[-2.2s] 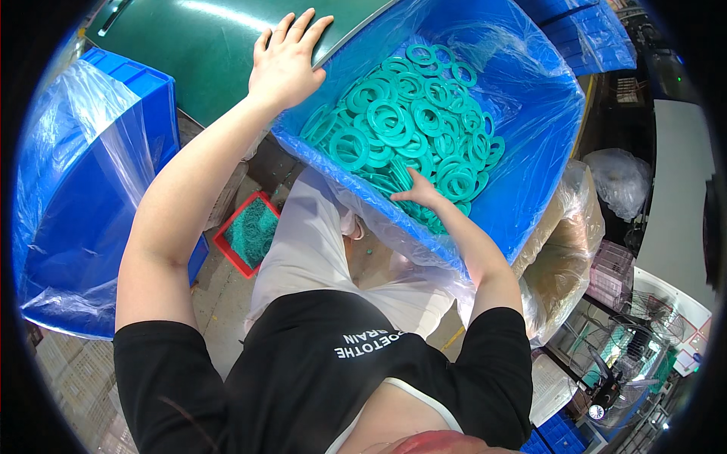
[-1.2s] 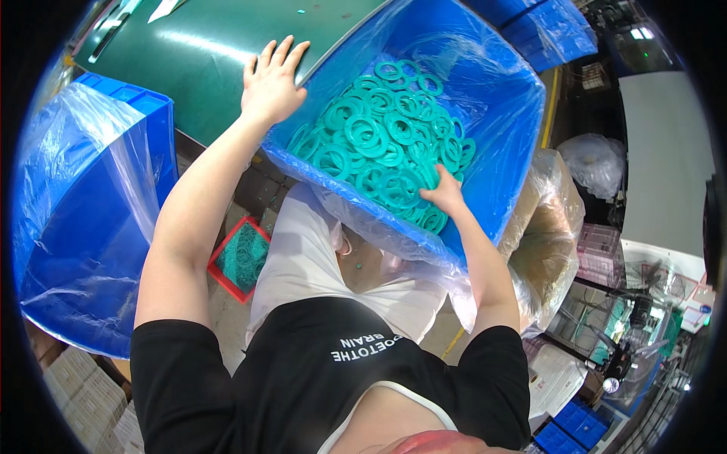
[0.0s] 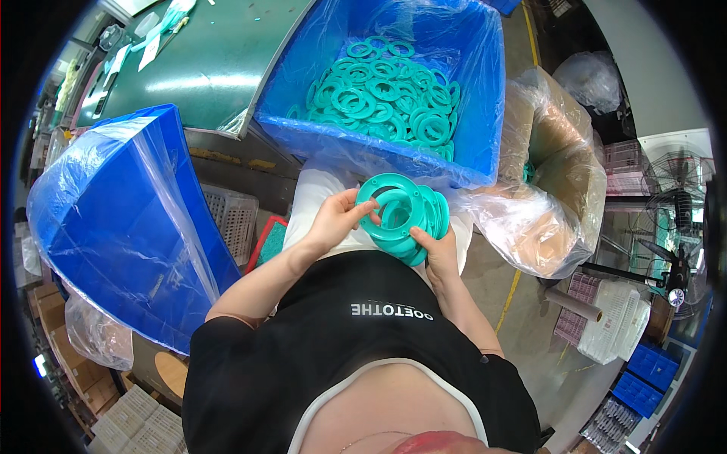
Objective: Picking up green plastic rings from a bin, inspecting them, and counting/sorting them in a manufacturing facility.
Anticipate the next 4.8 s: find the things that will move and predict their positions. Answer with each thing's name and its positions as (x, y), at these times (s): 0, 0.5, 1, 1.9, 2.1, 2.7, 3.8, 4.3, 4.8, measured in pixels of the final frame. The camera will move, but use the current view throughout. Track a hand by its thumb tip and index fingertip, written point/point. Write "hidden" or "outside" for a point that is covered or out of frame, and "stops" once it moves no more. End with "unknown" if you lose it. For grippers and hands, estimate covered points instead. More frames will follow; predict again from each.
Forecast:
stack of green plastic rings: (411, 220) (492, 190) (458, 197) (463, 241) (459, 236) (457, 231) (402, 215) (430, 223) (517, 201)
green plastic ring: (390, 207) (515, 154) (516, 118) (473, 114) (494, 112) hidden hidden hidden hidden
green plastic ring: hidden hidden hidden hidden hidden hidden (383, 222) (397, 222) (546, 174)
left hand: (375, 205)/(375, 208) (364, 188)/(375, 206) (377, 197)/(382, 207) (478, 118)/(472, 119) (504, 115)/(497, 116) (472, 176)/(462, 172) (358, 216)/(365, 234) (375, 216)/(374, 213) (386, 202)/(382, 217)
right hand: (413, 229)/(423, 207) (513, 195)/(505, 186) (469, 214)/(471, 198) (471, 256)/(466, 242) (469, 252)/(462, 239) (464, 240)/(464, 228) (409, 220)/(413, 203) (416, 233)/(430, 211) (533, 209)/(523, 199)

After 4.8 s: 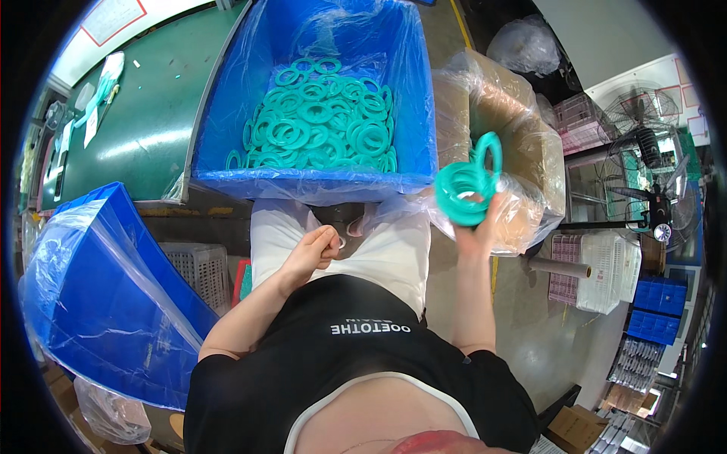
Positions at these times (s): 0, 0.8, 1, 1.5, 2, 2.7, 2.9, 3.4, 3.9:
stack of green plastic rings: (465, 194) (376, 229) (381, 227) (381, 235) (453, 193) (418, 214) (375, 232) stops
green plastic ring: hidden (362, 248) (365, 229) (358, 230) (515, 158) hidden hidden hidden hidden
green plastic ring: hidden hidden hidden hidden hidden (347, 217) (364, 234) (362, 234) (364, 252)
left hand: (332, 231)/(331, 247) (337, 231)/(344, 236) (337, 237)/(350, 238) (328, 230)/(333, 229) (341, 229)/(343, 240) (326, 223)/(336, 230) (335, 232)/(344, 242) (338, 242)/(350, 244) (343, 230)/(351, 247)
right hand: (482, 197)/(471, 189) (389, 240)/(384, 225) (388, 232)/(389, 219) (378, 244)/(389, 221) (461, 192)/(460, 187) (416, 220)/(419, 216) (389, 235)/(393, 220) (383, 233)/(388, 219) (382, 244)/(379, 229)

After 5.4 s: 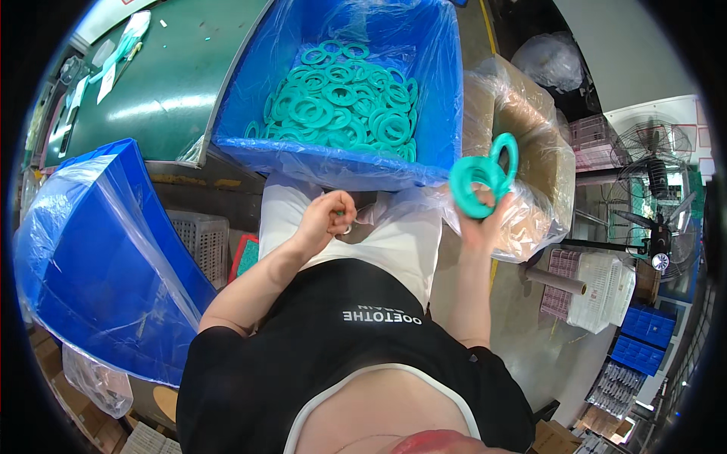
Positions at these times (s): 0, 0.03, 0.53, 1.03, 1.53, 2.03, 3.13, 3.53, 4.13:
stack of green plastic rings: (477, 186) (483, 182) (401, 211) (442, 207) (395, 230) (400, 227) (402, 217) (406, 219) (480, 194)
green plastic ring: hidden hidden (386, 219) (384, 200) (380, 227) (385, 221) (391, 217) (384, 232) (527, 162)
left hand: (342, 202)/(348, 205) (343, 203)/(349, 210) (367, 199)/(372, 215) (362, 214)/(370, 217) (357, 200)/(368, 218) (361, 195)/(356, 195) (368, 206)/(367, 207) (371, 222)/(367, 223) (367, 200)/(371, 209)
right hand: (489, 191)/(480, 183) (508, 186)/(497, 177) (380, 239)/(392, 222) (440, 210)/(443, 207) (400, 232)/(400, 226) (403, 229)/(402, 222) (409, 218)/(406, 211) (403, 226)/(405, 213) (512, 196)/(498, 200)

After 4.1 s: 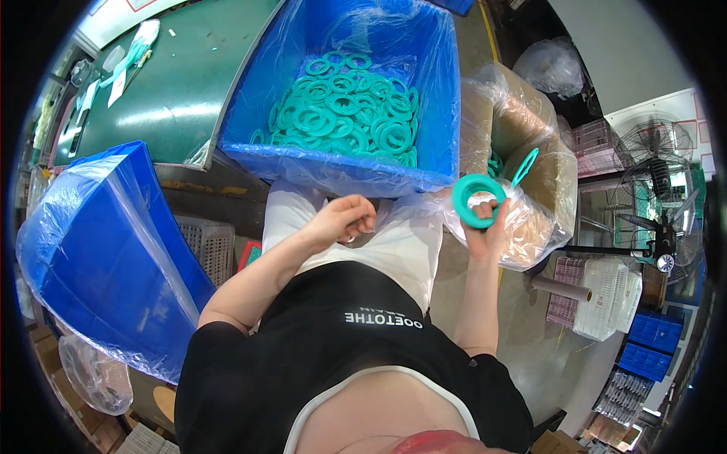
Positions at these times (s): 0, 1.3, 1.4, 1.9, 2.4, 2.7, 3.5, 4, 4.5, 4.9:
stack of green plastic rings: (478, 201) (400, 225) (401, 227) (406, 227) (424, 219) (410, 219) (407, 227) (407, 225) (473, 203) (394, 228)
green plastic ring: hidden (374, 236) (375, 240) (379, 240) (504, 163) hidden hidden hidden hidden hidden
green plastic ring: hidden hidden hidden hidden hidden (405, 223) (395, 216) (386, 219) (523, 164) hidden
left hand: (365, 207)/(370, 216) (360, 206)/(369, 221) (364, 211)/(370, 223) (364, 210)/(357, 210) (377, 211)/(381, 216) (384, 228)/(384, 230) (372, 231)/(381, 225) (363, 218)/(361, 219) (367, 227)/(380, 227) (369, 217)/(378, 227)
right hand: (511, 202)/(496, 206) (400, 234)/(402, 228) (399, 238)/(400, 232) (402, 240)/(404, 232) (467, 210)/(435, 219) (449, 209)/(423, 219) (414, 224)/(410, 221) (406, 229)/(409, 224) (502, 199)/(485, 193) (388, 251)/(392, 243)

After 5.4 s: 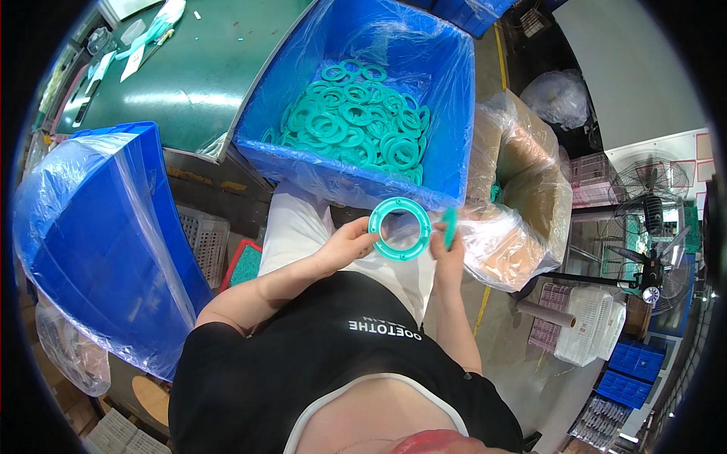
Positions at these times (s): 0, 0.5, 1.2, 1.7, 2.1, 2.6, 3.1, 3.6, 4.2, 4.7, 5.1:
stack of green plastic rings: (450, 228) (416, 238) (420, 242) (418, 246) (454, 226) (418, 235) (417, 237) (415, 238) (401, 245) (397, 222) (403, 232)
green plastic ring: (400, 229) (393, 239) (398, 242) (395, 250) (526, 190) hidden hidden hidden hidden hidden hidden
left hand: (379, 232)/(384, 237) (373, 223)/(378, 237) (375, 229)/(374, 218) (375, 232)/(373, 225) (363, 230)/(367, 233) (386, 239)/(387, 237) (391, 249)/(402, 251) (386, 248)/(395, 248) (371, 220)/(369, 239) (374, 210)/(381, 223) (384, 243)/(388, 242)
right hand: (443, 230)/(442, 230) (411, 245)/(411, 238) (416, 248)/(414, 242) (414, 252)/(411, 245) (485, 224)/(462, 217) (453, 229)/(428, 235) (451, 232)/(431, 240) (450, 238)/(423, 246) (398, 265)/(397, 261) (411, 239)/(423, 218) (425, 231)/(414, 224)

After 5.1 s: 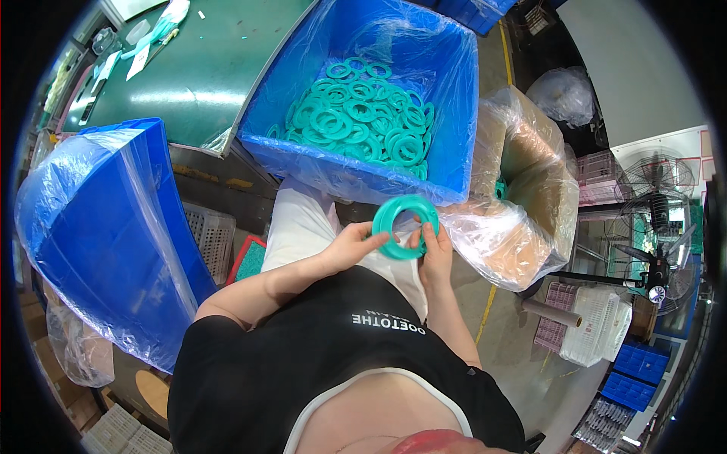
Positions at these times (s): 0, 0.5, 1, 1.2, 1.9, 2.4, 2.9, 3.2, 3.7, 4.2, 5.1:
stack of green plastic rings: (406, 226) (401, 255) (389, 254) (396, 233) hidden hidden hidden hidden hidden hidden hidden
bunch of green plastic rings: hidden hidden hidden hidden hidden hidden hidden (319, 135) (308, 149) (319, 148) (352, 139)
left hand: (387, 236)/(391, 236) (389, 230)/(387, 236) (383, 224)/(376, 226) (322, 191)/(334, 201) (234, 156)/(239, 147) (256, 84)/(258, 52) (255, 85)/(260, 51) unknown
right hand: (427, 225)/(417, 218) (416, 237)/(410, 238) (402, 237)/(398, 238) (414, 220)/(410, 216) (504, 168)/(504, 163) (386, 154)/(387, 147) (337, 150)/(338, 144) (313, 151)/(318, 137) (312, 172)/(312, 157) (325, 172)/(325, 158) (355, 146)/(361, 131)

